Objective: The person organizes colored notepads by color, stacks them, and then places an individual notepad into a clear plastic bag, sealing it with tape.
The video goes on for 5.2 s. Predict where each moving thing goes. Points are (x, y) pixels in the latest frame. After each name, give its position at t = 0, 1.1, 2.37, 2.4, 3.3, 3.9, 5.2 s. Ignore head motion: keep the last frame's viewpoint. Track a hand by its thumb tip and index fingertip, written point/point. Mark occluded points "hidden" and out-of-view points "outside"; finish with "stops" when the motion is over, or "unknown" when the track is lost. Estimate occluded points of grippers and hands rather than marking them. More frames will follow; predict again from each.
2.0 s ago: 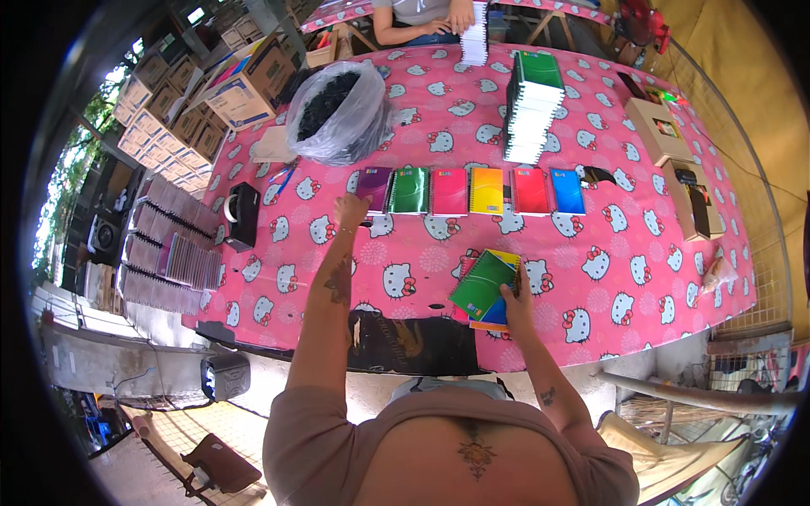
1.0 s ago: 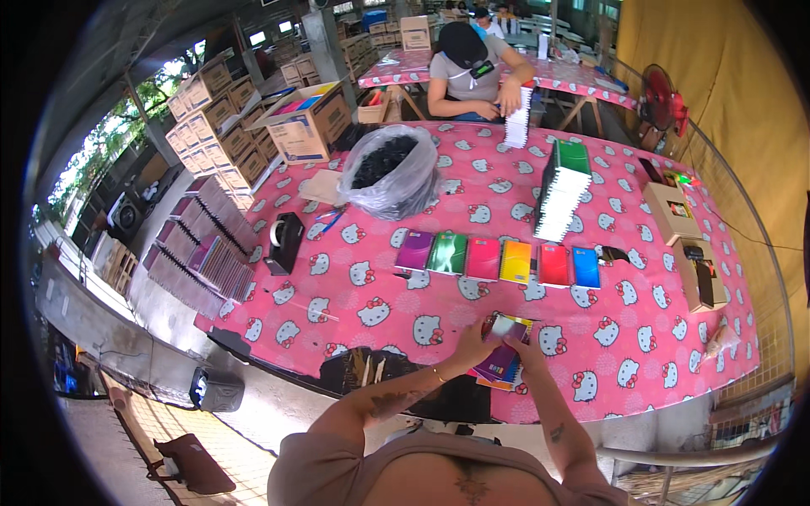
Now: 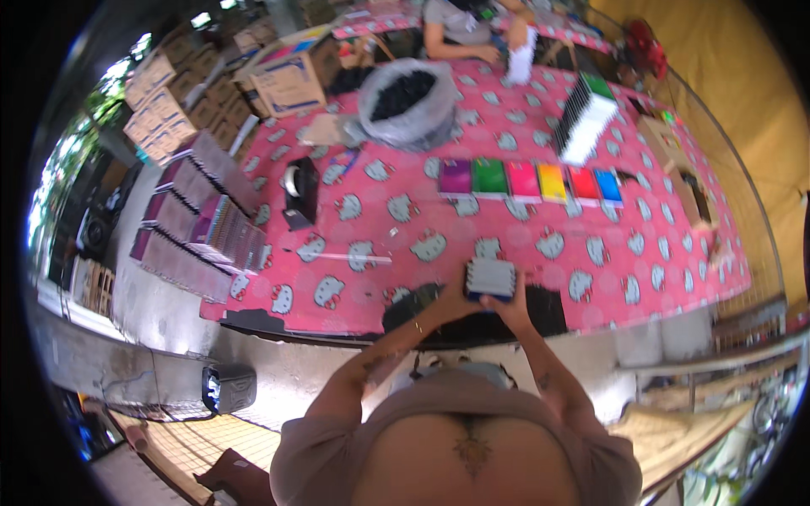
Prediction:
stack of colored spiral notepads: (490, 280) (372, 263) (389, 258) stops
left hand: (493, 307)/(481, 262) (367, 256)/(345, 252) (364, 243)/(363, 258) (363, 243)/(362, 259) (360, 301)/(364, 290) (346, 273)/(350, 267) (391, 209)/(394, 204)
right hand: (481, 298)/(511, 258) (420, 289)/(431, 251) (416, 260)/(422, 254) (416, 260)/(421, 255) (413, 305)/(415, 297) (431, 282)/(430, 273) (380, 290)/(376, 264)

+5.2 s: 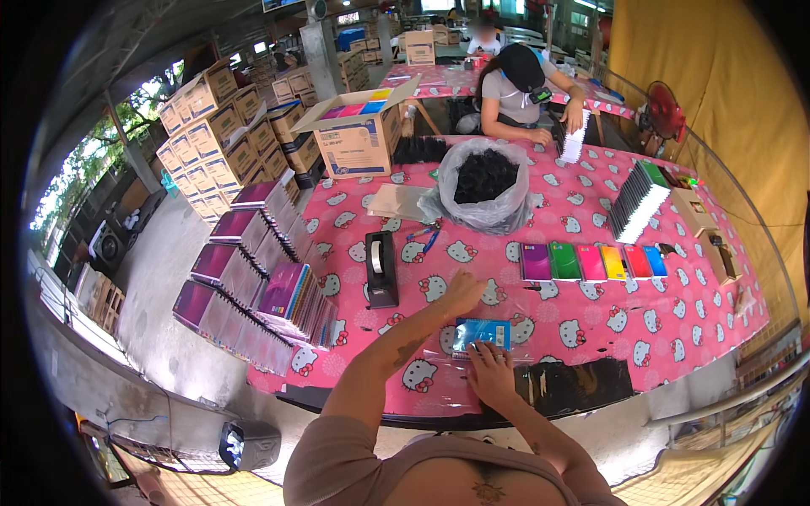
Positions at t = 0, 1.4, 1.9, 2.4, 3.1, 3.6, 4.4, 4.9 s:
left hand: (478, 293)/(480, 288) (474, 345)/(478, 339) (424, 341)/(426, 333) (377, 283)/(379, 283) (481, 338)/(467, 343) (493, 357)/(491, 340) (377, 284)/(378, 283) (427, 325)/(429, 315)
right hand: (472, 372)/(471, 348) (510, 344)/(513, 324) (486, 360)/(489, 342) (490, 361)/(492, 346) (486, 364)/(489, 349) (483, 319)/(478, 309) (483, 338)/(478, 320) (467, 343)/(462, 324)

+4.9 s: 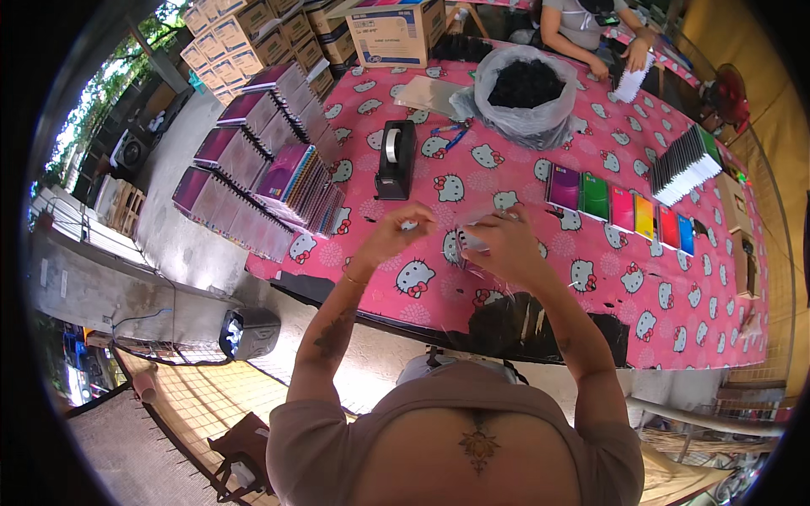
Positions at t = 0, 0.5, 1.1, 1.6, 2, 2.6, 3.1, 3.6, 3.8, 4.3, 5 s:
stack of colored spiral notepads: (482, 248) (485, 242) (479, 242) (482, 250) (483, 240) (477, 240) (475, 245) (492, 242) (482, 225) (495, 257) (487, 265)
clear plastic wrapping sheet: (480, 245) (488, 239) (479, 237) (482, 245) (484, 235) (477, 236) (476, 241) (496, 240) (488, 227) (499, 248) (484, 258)
left hand: (430, 225)/(434, 215) (465, 227)/(471, 219) (468, 222)/(469, 206) (473, 243)/(474, 229) (470, 219)/(462, 198) (380, 186)/(377, 188) (473, 223)/(468, 214) (495, 246)/(489, 204) (483, 233)/(468, 198) (473, 257)/(473, 232) (384, 178)/(386, 179)
right hand: (468, 254)/(467, 232) (509, 253)/(508, 225) (486, 221)/(483, 198) (491, 244)/(486, 229) (490, 230)/(495, 200) (487, 228)/(496, 204) (484, 229)/(495, 202) (505, 254)/(513, 236) (493, 278)/(495, 258) (495, 274)/(499, 248) (472, 266)/(479, 255)

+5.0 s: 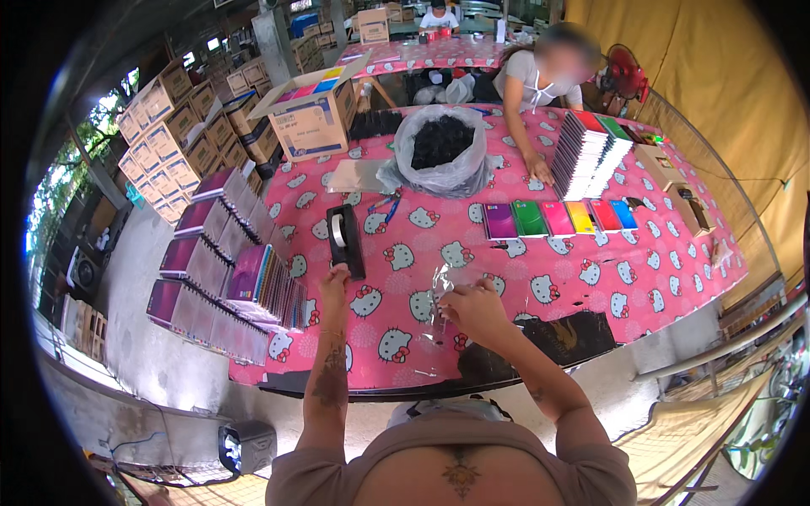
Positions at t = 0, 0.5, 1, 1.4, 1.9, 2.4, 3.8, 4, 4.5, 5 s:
stack of colored spiral notepads: (458, 307) (455, 308) (462, 306) (457, 296) (462, 298) (459, 297) (454, 301) (456, 301) (451, 303) (318, 257)
clear plastic wrapping sheet: (453, 302) (449, 303) (461, 299) (457, 290) (462, 293) (460, 290) (454, 297) (456, 297) (451, 299) (316, 256)
left hand: (341, 261)/(344, 261) (434, 299)/(444, 286) (460, 290)/(465, 286) (461, 279)/(454, 250) (455, 308)/(457, 286) (456, 291)/(454, 289) (353, 265)/(346, 268) (446, 285)/(443, 279) (446, 291)/(447, 275) (301, 265)/(291, 268)
right hand: (445, 313)/(448, 301) (446, 317)/(445, 295) (475, 333)/(467, 305) (475, 301)/(471, 285) (470, 314)/(464, 273) (467, 302)/(466, 282) (466, 293)/(469, 275) (465, 292)/(470, 275) (460, 293)/(464, 275) (469, 341)/(468, 312)

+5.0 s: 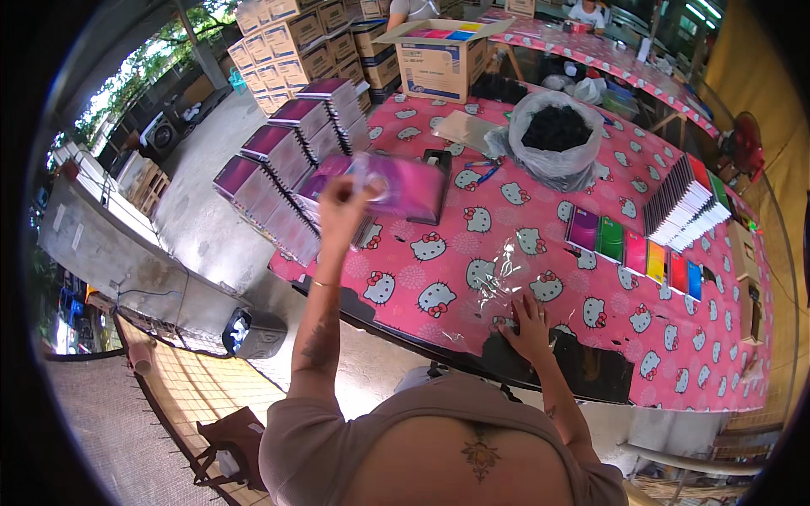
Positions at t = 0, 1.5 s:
left hand: (379, 188)/(368, 188) (646, 301)/(646, 282)
right hand: (502, 328)/(515, 300) (683, 289)/(691, 284)

